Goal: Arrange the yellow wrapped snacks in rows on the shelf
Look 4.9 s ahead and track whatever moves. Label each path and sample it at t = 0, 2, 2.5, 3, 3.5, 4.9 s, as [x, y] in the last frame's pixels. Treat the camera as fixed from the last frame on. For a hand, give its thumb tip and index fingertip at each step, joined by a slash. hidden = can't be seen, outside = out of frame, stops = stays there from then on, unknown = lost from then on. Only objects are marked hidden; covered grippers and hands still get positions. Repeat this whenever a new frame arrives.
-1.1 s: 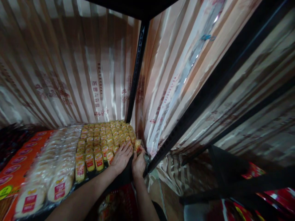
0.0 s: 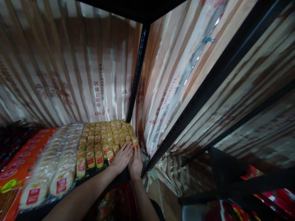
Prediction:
yellow wrapped snack: hidden hidden hidden [100, 206] [97, 213] [102, 201]

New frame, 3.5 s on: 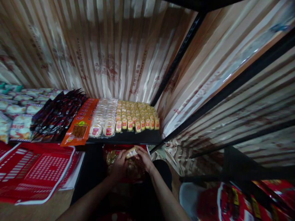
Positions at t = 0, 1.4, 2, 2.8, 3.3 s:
yellow wrapped snack: [131, 152] [135, 147] [144, 139] [155, 127] [155, 127]
left hand: [126, 161]/[129, 153] [134, 149]/[133, 150] [145, 137]/[143, 140] [154, 130]/[156, 126] [153, 131]/[154, 125]
right hand: [136, 150]/[135, 147] [139, 148]/[141, 140] [145, 144]/[147, 137] [156, 129]/[156, 129] [156, 130]/[156, 127]

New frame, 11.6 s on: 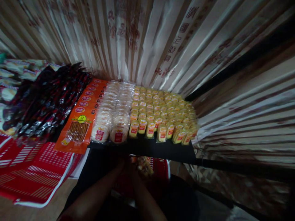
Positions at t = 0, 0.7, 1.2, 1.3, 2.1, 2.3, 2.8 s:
yellow wrapped snack: hidden hidden [140, 167] [141, 170] [169, 154] [176, 145] [173, 137]

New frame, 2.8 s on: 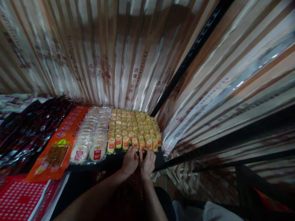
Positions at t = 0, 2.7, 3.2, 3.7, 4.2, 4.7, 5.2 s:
yellow wrapped snack: hidden hidden hidden [121, 172] [128, 162] [135, 153] [130, 148]

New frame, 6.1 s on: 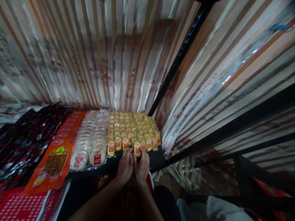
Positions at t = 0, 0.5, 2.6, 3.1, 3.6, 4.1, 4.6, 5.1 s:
yellow wrapped snack: hidden hidden hidden hidden [120, 187] [119, 185] [121, 175] [124, 159]

